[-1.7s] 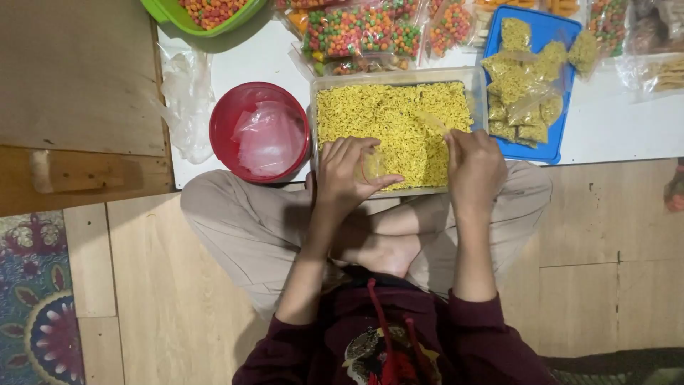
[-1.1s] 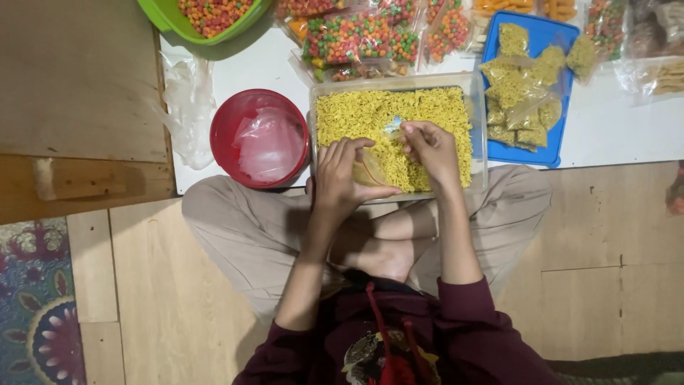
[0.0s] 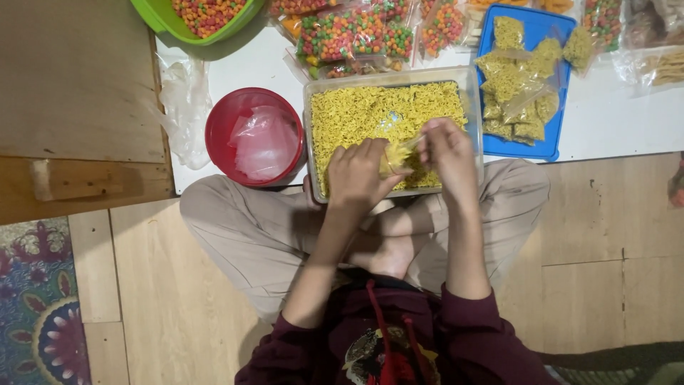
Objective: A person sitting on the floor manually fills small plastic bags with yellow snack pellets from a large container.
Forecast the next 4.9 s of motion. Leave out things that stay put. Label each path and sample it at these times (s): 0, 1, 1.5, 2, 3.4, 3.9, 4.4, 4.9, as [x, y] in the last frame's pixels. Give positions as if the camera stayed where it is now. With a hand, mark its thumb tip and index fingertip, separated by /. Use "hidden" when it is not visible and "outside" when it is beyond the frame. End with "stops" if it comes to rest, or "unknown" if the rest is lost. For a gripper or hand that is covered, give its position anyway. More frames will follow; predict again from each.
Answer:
clear plastic spoon: [403, 151] [410, 151] [390, 157] [427, 135] hidden [370, 177] [365, 181] [417, 142]
small clear plastic bag: [393, 159] [353, 168] [349, 163] [349, 169] [376, 177] [363, 176] [355, 178] [355, 166]
left hand: [403, 173]/[384, 147] [377, 163]/[356, 152] [375, 164]/[354, 151] [373, 163]/[352, 150] [389, 175]/[380, 148] [393, 184]/[366, 143] [386, 177]/[339, 142] [387, 164]/[340, 131]
right hand: [434, 125]/[422, 130] [469, 131]/[448, 141] [412, 143]/[403, 152] [459, 127]/[445, 130] [376, 165]/[369, 163] [373, 186]/[373, 182] [375, 182]/[370, 183] [445, 125]/[434, 131]

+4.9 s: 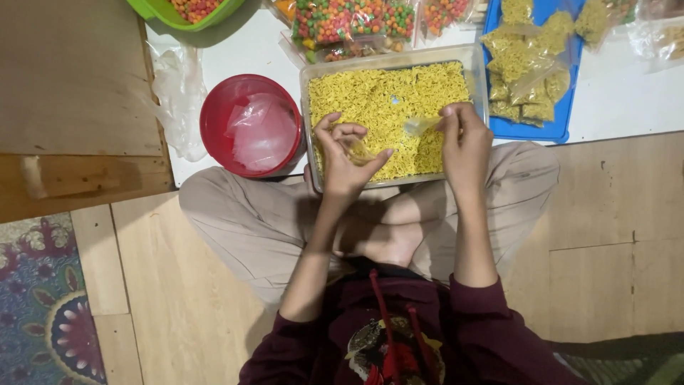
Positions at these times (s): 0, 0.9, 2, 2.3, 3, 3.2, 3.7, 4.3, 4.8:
clear plastic spoon: [421, 126] [392, 139] [374, 172] [384, 159] [400, 137] [389, 141] [409, 146] [378, 161] [373, 170]
small clear plastic bag: [357, 153] [356, 154] [367, 171] [364, 169] [337, 159] [339, 160] [369, 164] [370, 160] [365, 168]
left hand: [391, 150]/[341, 116] [366, 159]/[342, 151] [393, 167]/[376, 158] [397, 175]/[371, 165] [366, 145]/[340, 153] [366, 146]/[341, 154] [381, 184]/[363, 166] [400, 172]/[375, 151] [393, 161]/[367, 158]
right hand: [451, 107]/[439, 114] [442, 111]/[427, 121] [385, 174]/[384, 178] [381, 180]/[378, 185] [426, 121]/[417, 128] [419, 125]/[407, 129] [456, 109]/[445, 118] [393, 148]/[384, 155] [388, 173]/[387, 179]

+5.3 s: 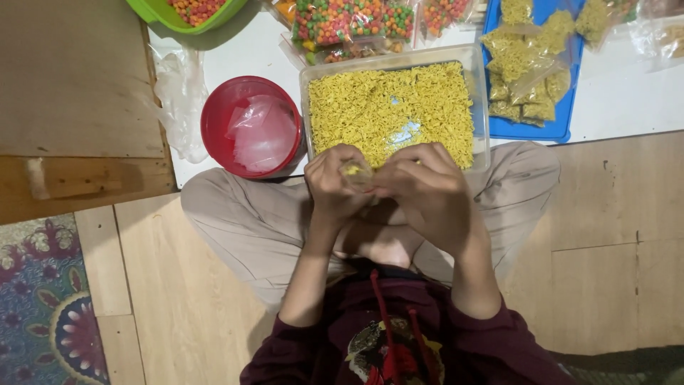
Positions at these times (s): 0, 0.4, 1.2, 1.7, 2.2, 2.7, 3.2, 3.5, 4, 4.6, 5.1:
clear plastic spoon: [366, 179] [414, 134] [407, 144] [390, 154] [381, 162] [381, 159] [376, 166] [378, 158] [406, 140] [388, 142] [385, 150]
small clear plastic bag: [356, 174] [331, 167] [354, 163] [365, 165] [372, 169] [370, 167] [368, 169] [357, 166] [326, 197] [355, 158] [370, 163]
left hand: [389, 165]/[361, 162] [365, 153]/[333, 153] [373, 176]/[347, 154] [387, 179]/[361, 157] [397, 178]/[367, 151] [400, 177]/[368, 153] [402, 184]/[369, 151] [388, 171]/[355, 146] [294, 203]/[326, 158] [375, 163]/[348, 147] [391, 174]/[363, 150]
right hand: [377, 184]/[373, 185] [455, 118]/[444, 122] [450, 112]/[435, 118] [436, 113]/[422, 122] [411, 128]/[400, 142] [424, 131]/[409, 142] [398, 176]/[389, 167] [421, 167]/[401, 158] [427, 126]/[423, 130] [438, 115]/[422, 124] [430, 113]/[415, 124]

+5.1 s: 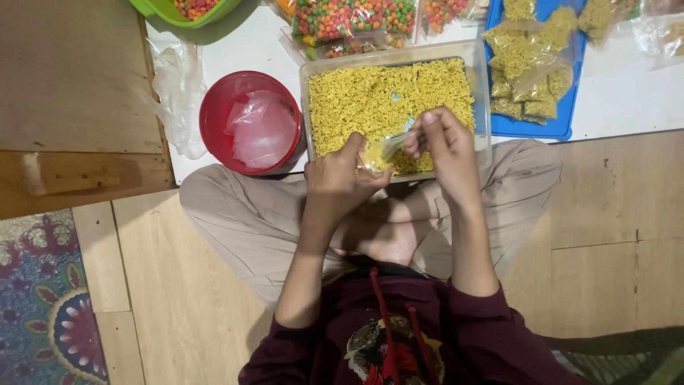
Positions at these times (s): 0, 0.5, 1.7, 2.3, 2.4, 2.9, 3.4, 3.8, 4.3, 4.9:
clear plastic spoon: [385, 150] [380, 159] [416, 129] [406, 142] [402, 152] hidden hidden hidden hidden [411, 138]
small clear plastic bag: [370, 163] [370, 164] [334, 187] [322, 171] [342, 157] [386, 153] [374, 156] [375, 161] [378, 166] [539, 16]
left hand: [390, 174]/[363, 150] [388, 172]/[362, 151] [309, 163]/[318, 142] [356, 176]/[330, 134] [381, 158]/[337, 123] [377, 153]/[379, 142] [363, 147]/[369, 147] [372, 153]/[370, 153] [376, 155]/[369, 148] [282, 122]/[275, 109]
right hand: [430, 113]/[415, 124] [413, 130]/[401, 141] [478, 113]/[457, 117] [429, 135]/[425, 140] [416, 168]/[424, 156] [409, 135]/[400, 133] [386, 155]/[386, 143] [381, 156]/[382, 146] [394, 159]/[388, 156] [418, 126]/[419, 118]

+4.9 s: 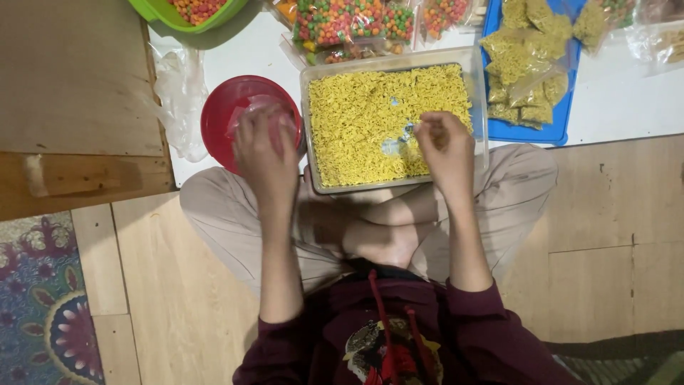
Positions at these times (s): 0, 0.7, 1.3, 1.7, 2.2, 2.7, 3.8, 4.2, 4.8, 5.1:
clear plastic spoon: [411, 137] [421, 111] [394, 157] [397, 159] [406, 173] [393, 182] [434, 107] [387, 123] [384, 126] [397, 126]
small clear plastic bag: hidden [259, 116] [368, 168] [370, 169] [378, 191] [382, 180] [360, 161] [356, 156] [353, 153] [360, 151]
left hand: [283, 121]/[277, 109] [261, 122]/[251, 89] [382, 173]/[362, 117] [372, 168]/[367, 137] [389, 201]/[396, 172] [389, 191]/[389, 162] [381, 159]/[363, 144] [376, 153]/[359, 141] stops
right hand: [419, 125]/[420, 117] [439, 126]/[437, 129] [398, 155]/[395, 150] [402, 160]/[391, 152] [404, 166]/[389, 164] [409, 181]/[395, 177] [451, 128]/[445, 113] [406, 112]/[404, 115] [421, 106]/[410, 107] [442, 104]/[433, 103]

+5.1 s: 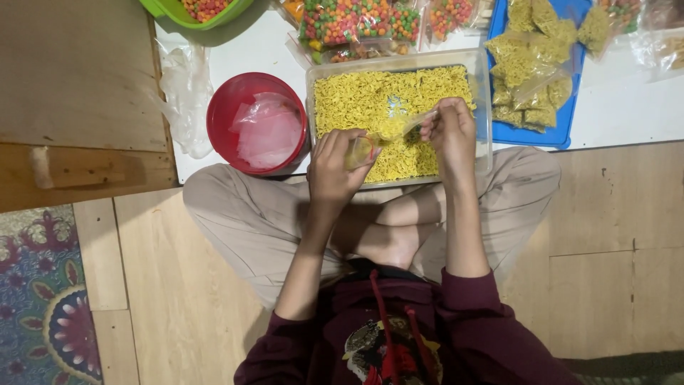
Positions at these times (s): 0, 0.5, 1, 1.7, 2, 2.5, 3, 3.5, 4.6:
clear plastic spoon: [399, 126] [392, 133] [385, 141] [376, 139] [390, 139] [415, 135] [387, 156] [375, 165] [382, 142]
small clear plastic bag: [362, 151] [378, 150] [365, 150] [332, 152] [338, 155] [380, 157] [381, 160] [372, 166] [343, 143]
left hand: [379, 153]/[362, 137] [381, 144]/[381, 122] [380, 149]/[365, 128] [366, 156]/[338, 113] [375, 168]/[348, 131] [395, 162]/[375, 145] [400, 168]/[381, 149] [398, 175]/[385, 150] [346, 132]/[349, 120]
right hand: [444, 105]/[435, 104] [382, 152]/[374, 150] [411, 142]/[399, 138] [400, 133]/[392, 136] [427, 120]/[416, 121] [465, 111]/[459, 113] [398, 143]/[388, 141] [389, 165]/[381, 168] [408, 126]/[397, 131]

